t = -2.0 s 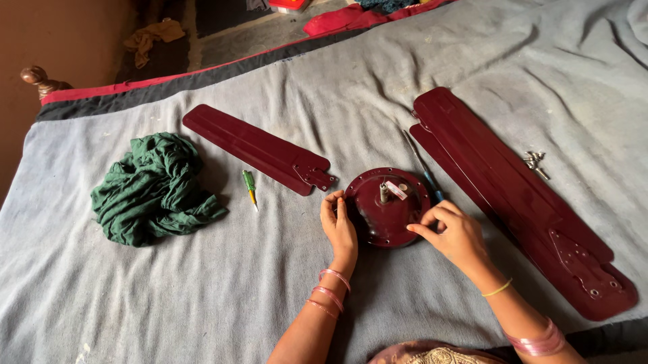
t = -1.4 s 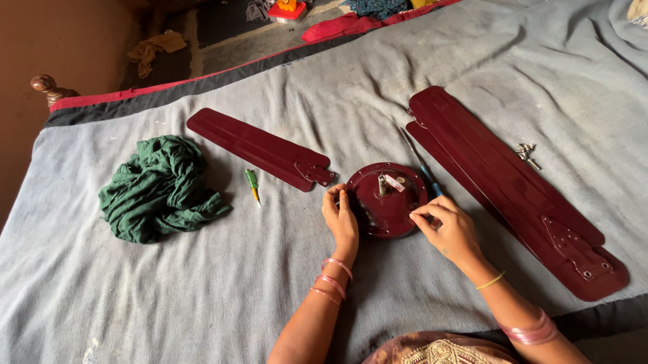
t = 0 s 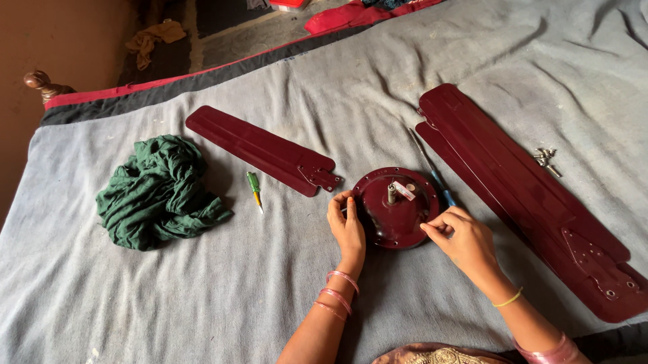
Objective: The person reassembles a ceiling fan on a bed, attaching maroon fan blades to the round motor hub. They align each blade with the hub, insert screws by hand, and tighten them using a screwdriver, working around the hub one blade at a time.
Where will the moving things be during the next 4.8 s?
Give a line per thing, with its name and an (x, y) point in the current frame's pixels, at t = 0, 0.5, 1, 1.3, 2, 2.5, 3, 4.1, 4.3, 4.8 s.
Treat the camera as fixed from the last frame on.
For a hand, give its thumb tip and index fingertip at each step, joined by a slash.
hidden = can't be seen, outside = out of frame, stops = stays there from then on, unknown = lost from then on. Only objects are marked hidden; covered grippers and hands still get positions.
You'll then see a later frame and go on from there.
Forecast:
blue-handled screwdriver: (434, 172) (434, 172) (434, 172) (436, 178) (502, 191) (502, 197) (497, 200) (476, 202) (454, 203) (443, 204)
left hand: (350, 200)/(350, 196) (349, 198)/(349, 194) (405, 216)/(406, 209) (357, 198)/(356, 196) (337, 196)/(338, 192) (338, 195)/(340, 192) (338, 195)/(339, 191) (431, 222)/(448, 216) (431, 221)/(446, 214) (438, 225)/(439, 209)
right hand: (425, 226)/(434, 229) (420, 226)/(437, 226) (474, 204)/(462, 193) (469, 218)/(446, 205) (533, 170)/(531, 174) (533, 185)/(536, 179) (522, 183)/(528, 180) (502, 185)/(478, 182) (556, 164)/(520, 199) (472, 122)/(452, 130)

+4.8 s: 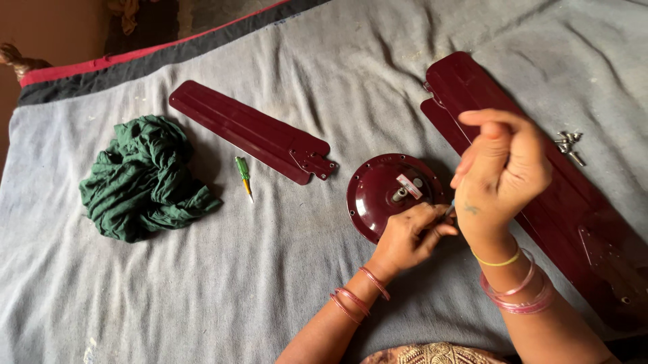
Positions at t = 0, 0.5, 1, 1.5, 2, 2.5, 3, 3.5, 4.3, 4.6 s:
blue-handled screwdriver: (451, 209) (380, 169) (325, 163) (216, 171) (229, 163) (230, 161) (230, 159) (225, 159) (239, 149) (246, 147)
maroon fan blade: (555, 187) (555, 187) (555, 187) (555, 187) (555, 187) (539, 192) (523, 203) (508, 203) stops
silver screw: (577, 159) hidden hidden hidden (570, 153) (544, 142) (519, 130) (474, 139) (400, 152) (393, 155)
left hand: (444, 226)/(446, 209) (418, 212)/(420, 207) (386, 200)/(384, 196) (279, 178)/(278, 174) (286, 176)/(286, 173) (287, 177)/(288, 173) (289, 175)/(290, 172) (289, 175)/(289, 171) (300, 173)/(298, 170) (304, 172)/(302, 169)
right hand: (495, 123)/(468, 128) (548, 136)/(550, 131) (568, 154)/(573, 156) (573, 153)/(577, 162) (565, 154)/(573, 154) (556, 164)/(569, 161) (519, 165)/(543, 155) (521, 136)/(516, 132) (401, 154)/(403, 144) (396, 155)/(394, 146)

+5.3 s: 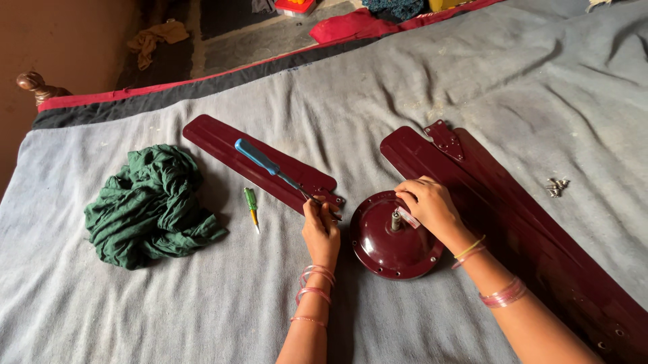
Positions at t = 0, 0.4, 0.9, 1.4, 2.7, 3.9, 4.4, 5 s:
blue-handled screwdriver: (277, 172) (290, 174) (295, 173) (302, 173) (298, 176) (391, 136) (394, 136) (413, 132)
left hand: (324, 206)/(322, 200) (330, 207)/(328, 199) (333, 207)/(331, 200) (336, 209)/(335, 201) (337, 208)/(337, 200) (394, 181)/(399, 170) (396, 180)/(400, 168) (410, 185)/(394, 174)
right hand: (398, 193)/(399, 189) (399, 189)/(400, 190) (398, 193)/(399, 188) (397, 192)/(399, 190) (398, 193)/(402, 184) (418, 183)/(417, 176) (416, 181)/(416, 175) (403, 162)/(400, 160)

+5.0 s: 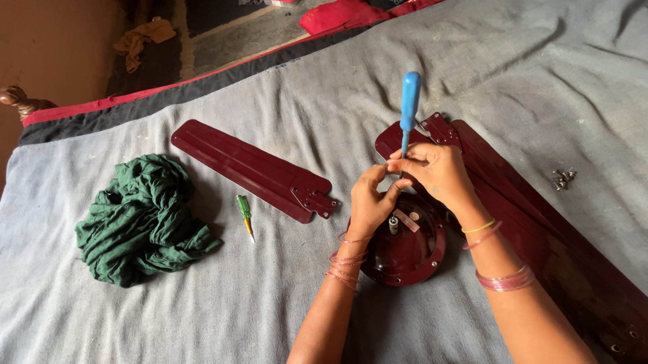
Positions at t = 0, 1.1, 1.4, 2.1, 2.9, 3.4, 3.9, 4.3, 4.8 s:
blue-handled screwdriver: (406, 128) (404, 133) (405, 139) (404, 135) (410, 142) (403, 147) (408, 150) (391, 152) (436, 165)
left hand: (406, 184)/(389, 172) (401, 187)/(391, 177) (396, 184)/(400, 179) (395, 187)/(397, 177) (399, 186)/(399, 178) (392, 189)/(398, 181) (389, 195)/(401, 180) (391, 186)/(393, 182) (400, 195)/(397, 189)
right hand: (397, 161)/(394, 158) (398, 169)/(401, 163) (399, 171)/(396, 161) (397, 170)/(400, 168) (401, 173)/(396, 164) (396, 171)/(398, 169) (419, 115)/(369, 126) (362, 77)/(348, 82) (498, 80)/(482, 83)

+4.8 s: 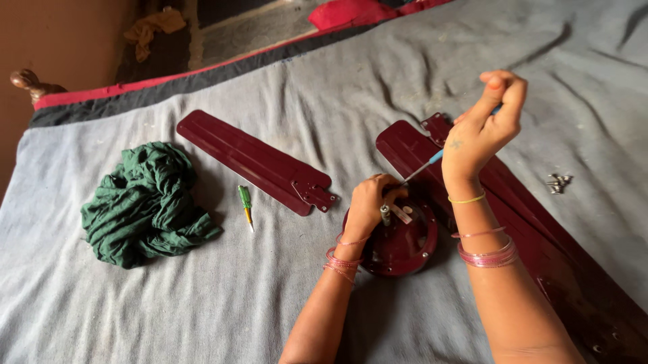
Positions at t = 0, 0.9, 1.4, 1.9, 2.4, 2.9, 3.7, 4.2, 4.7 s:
blue-handled screwdriver: (433, 160) (388, 148) (409, 149) (436, 151) (446, 195) (346, 125) (243, 167) (237, 207) (248, 190)
silver screw: hidden hidden hidden hidden hidden hidden (537, 181) (351, 237) (345, 242)
left hand: (399, 190)/(396, 184) (398, 188)/(396, 188) (391, 185)/(389, 174) (400, 190)/(394, 187) (396, 194)/(399, 189) (380, 180)/(380, 174) (311, 183)/(312, 179) (308, 217)/(304, 210) (316, 216)/(313, 209)
right hand: (497, 79)/(481, 81) (361, 142)/(328, 140) (350, 68)/(345, 59) (452, 90)/(456, 90) (454, 202)/(468, 178) (546, 175)/(548, 169) (543, 173)/(545, 173) (359, 240)/(356, 232) (350, 243)/(348, 239)

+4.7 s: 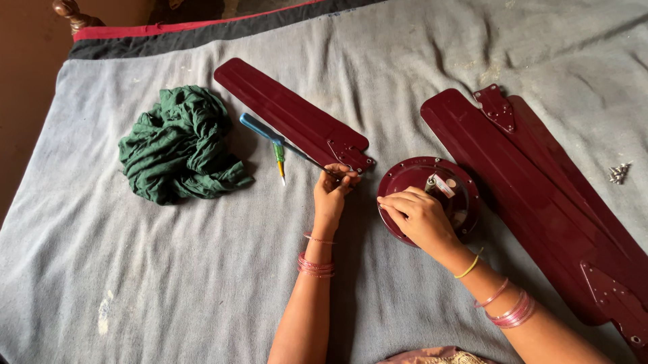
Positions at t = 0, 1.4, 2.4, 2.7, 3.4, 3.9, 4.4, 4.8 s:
blue-handled screwdriver: (283, 144) (333, 147) (371, 160) (381, 165) (379, 162) (384, 162) (370, 159) (366, 161)
left hand: (348, 178)/(345, 171) (378, 194)/(383, 173) (376, 199)/(374, 189) (380, 200)/(373, 188) (379, 199)/(378, 191) (375, 200)/(371, 190) stops
right hand: (384, 205)/(382, 201) (402, 198)/(405, 190) (375, 190)/(374, 181) (375, 190)/(384, 185) (377, 187)/(378, 179) stops

